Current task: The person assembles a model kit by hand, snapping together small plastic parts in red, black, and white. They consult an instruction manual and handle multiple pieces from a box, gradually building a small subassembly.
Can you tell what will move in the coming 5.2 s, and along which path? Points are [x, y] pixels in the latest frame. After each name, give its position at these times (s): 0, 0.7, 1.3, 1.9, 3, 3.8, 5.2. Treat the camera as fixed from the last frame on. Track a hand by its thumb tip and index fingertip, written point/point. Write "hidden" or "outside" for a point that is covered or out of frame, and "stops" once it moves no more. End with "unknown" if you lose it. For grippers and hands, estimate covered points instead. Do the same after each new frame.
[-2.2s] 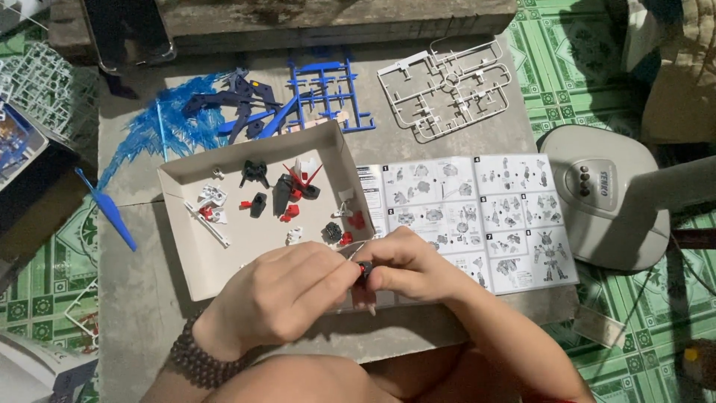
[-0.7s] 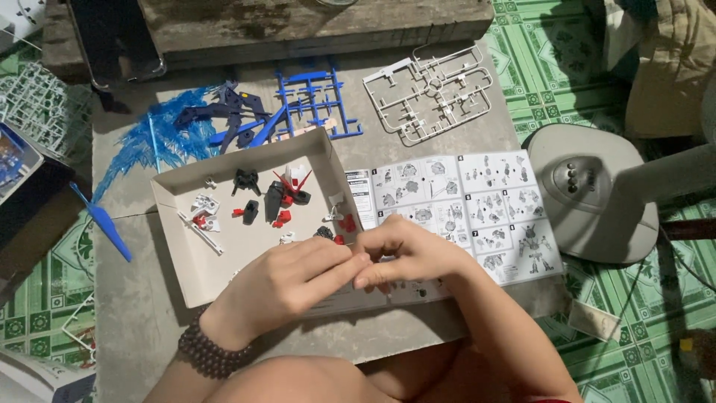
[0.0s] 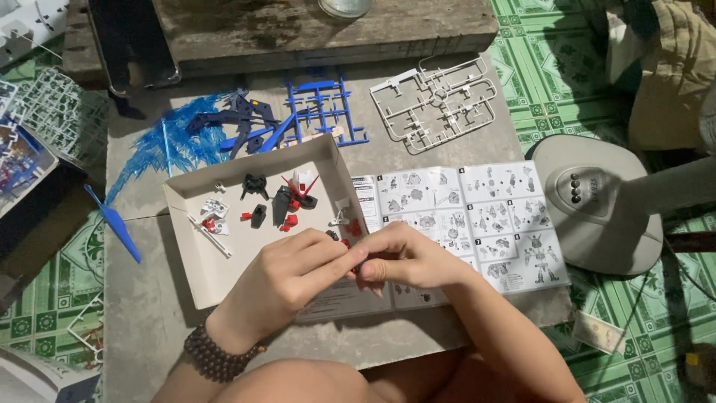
shallow cardboard parts box: [266, 219] [266, 219] [266, 219] [282, 225] [279, 220] stops
black and red model subassembly: [358, 269] [363, 233] [381, 197] [365, 212] [359, 227] [347, 232] [359, 226]
small black armor shell piece: [331, 235] [331, 235] [331, 235] hidden [344, 222] [330, 224] [334, 218]
left hand: [344, 275]/[365, 252] [284, 209]/[304, 191] [263, 224]/[274, 209] [335, 257]/[347, 247] [341, 246]/[337, 204] [329, 234]/[331, 201] [324, 233]/[335, 205]
right hand: [361, 277]/[350, 276] [371, 235]/[344, 226] [388, 203]/[375, 183] [368, 214]/[354, 200] [363, 241]/[357, 208] [354, 246]/[348, 220] [357, 244]/[360, 214]

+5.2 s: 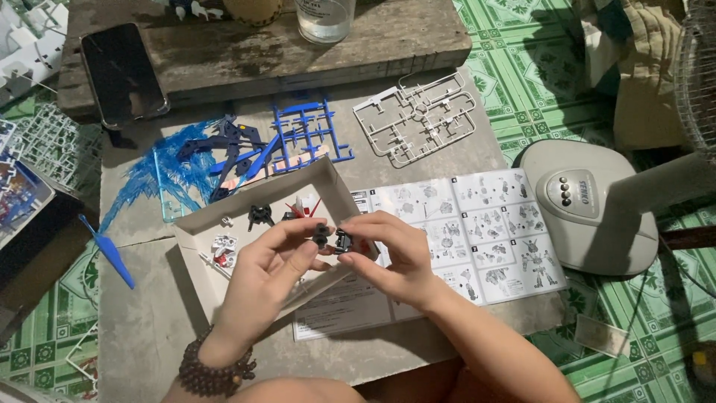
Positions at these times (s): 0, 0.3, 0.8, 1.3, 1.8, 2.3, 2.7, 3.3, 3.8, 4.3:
black and red model subassembly: [343, 242] [340, 247] [333, 252] [330, 252] [330, 250] [328, 251] [327, 250] [325, 251] [325, 254] [329, 242]
small black armor shell piece: [320, 236] [312, 241] [323, 250] [322, 251] [325, 249] [324, 251] [322, 250] [321, 251] [320, 252] [325, 242]
left hand: [311, 251]/[321, 224] [302, 250]/[312, 211] [312, 240]/[329, 253] [315, 241]/[328, 255] [316, 241]/[323, 262] [316, 242]/[323, 261] [313, 239]/[322, 260] [311, 239]/[320, 262] [308, 237]/[325, 260] [313, 250]/[325, 231]
right hand: [344, 260]/[343, 230] [341, 261]/[340, 234] [336, 263]/[335, 243] [337, 264]/[328, 238] [336, 262]/[328, 240] [338, 261]/[329, 241] [333, 263]/[325, 241] [331, 264]/[327, 242] [330, 267]/[329, 243] [335, 260]/[335, 233]

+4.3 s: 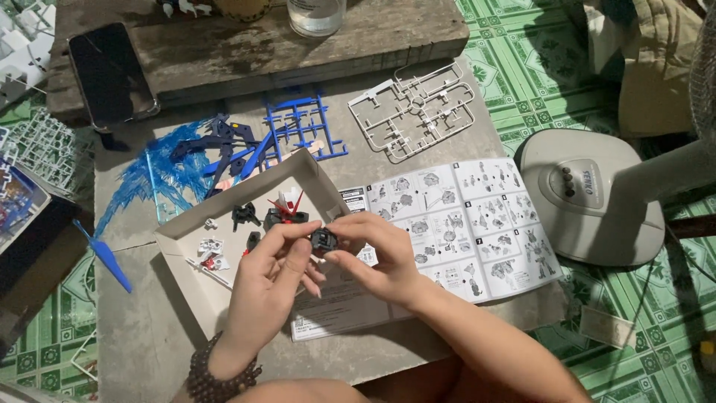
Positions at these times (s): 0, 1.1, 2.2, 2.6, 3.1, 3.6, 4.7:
black and red model subassembly: [323, 241] [325, 238] [328, 242] [330, 238] [330, 241] [329, 242] [215, 221]
left hand: [308, 249]/[320, 229] [316, 251]/[320, 228] [319, 257]/[321, 234] [318, 251]/[322, 226] [319, 255]/[320, 230] [316, 256]/[320, 231] [160, 206]/[232, 198]
right hand: [331, 258]/[329, 232] [331, 256]/[328, 230] [335, 259]/[330, 234] [337, 253]/[333, 234] [335, 256]/[331, 238] [331, 257]/[332, 238] [365, 235]/[368, 244]

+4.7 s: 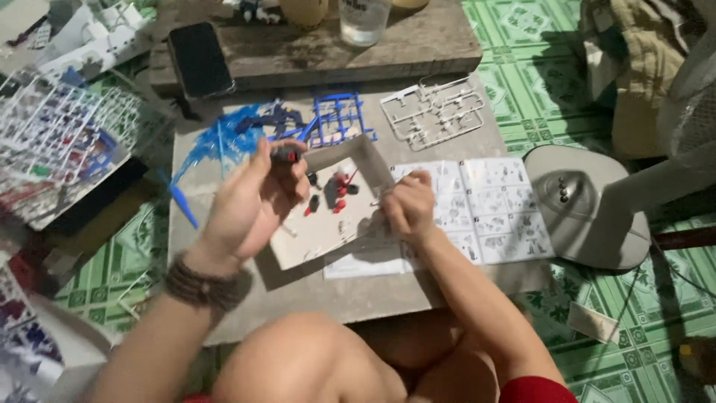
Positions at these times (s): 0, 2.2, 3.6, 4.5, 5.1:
shallow cardboard parts box: [328, 204] [328, 204] [328, 204] [344, 233] [339, 239]
black and red model subassembly: [286, 157] [328, 237] [331, 241] [329, 235] [325, 200]
black pronged model piece: [312, 179] [312, 179] [312, 179] [312, 179] [339, 196]
left hand: [253, 139]/[299, 143] [339, 249]/[331, 228] [339, 253]/[334, 234] [332, 249]/[335, 221] [323, 208]/[322, 185]

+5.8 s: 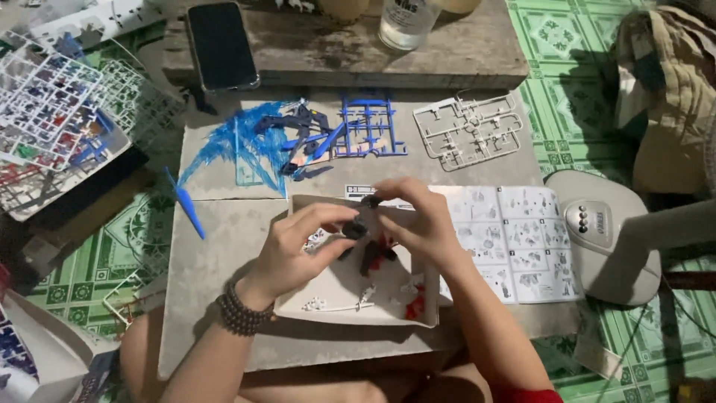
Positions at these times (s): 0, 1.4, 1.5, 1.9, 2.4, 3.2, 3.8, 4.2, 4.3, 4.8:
black pronged model piece: [370, 203] [371, 204] [372, 202] [380, 201] [379, 204] [371, 209] [378, 207] [368, 212] [371, 217] [376, 224]
left hand: [353, 242]/[357, 214] [352, 236]/[352, 209] [350, 236]/[352, 210] [350, 235]/[352, 212] [353, 240]/[352, 196] [359, 242]/[356, 199] [340, 226]/[345, 204] [351, 231]/[352, 208] [352, 233]/[353, 215] [353, 237]/[354, 234]
right hand: [374, 219]/[374, 197] [377, 213]/[368, 206] [377, 214]/[369, 205] [381, 210]/[371, 206] [379, 215]/[367, 211] [365, 241]/[378, 188] [366, 226]/[362, 196] [361, 235]/[358, 203] [362, 231]/[358, 205] [364, 239]/[358, 216]

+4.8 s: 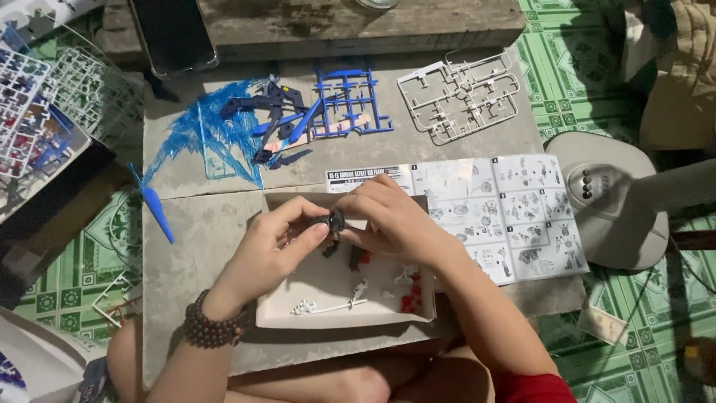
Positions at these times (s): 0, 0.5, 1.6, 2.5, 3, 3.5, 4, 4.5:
black and red model subassembly: [329, 223] [320, 231] [327, 231] [330, 240] [339, 252] [334, 241] [343, 263] [340, 251]
black pronged model piece: [338, 219] [343, 222] [346, 223] [349, 233] [353, 243] [349, 233] [354, 248] [349, 235]
left hand: [325, 229]/[328, 224] [302, 219]/[313, 218] [334, 238]/[334, 214] [336, 243]/[341, 224] [340, 260]/[345, 242] [345, 255]/[343, 220] [347, 287]/[357, 230] [345, 267]/[348, 218]
right hand: [339, 230]/[329, 205] [351, 226]/[344, 202] [347, 238]/[340, 231] [354, 232]/[345, 244] [354, 245]/[357, 267] [356, 222]/[349, 256] [354, 232]/[366, 271] [355, 218]/[355, 256]

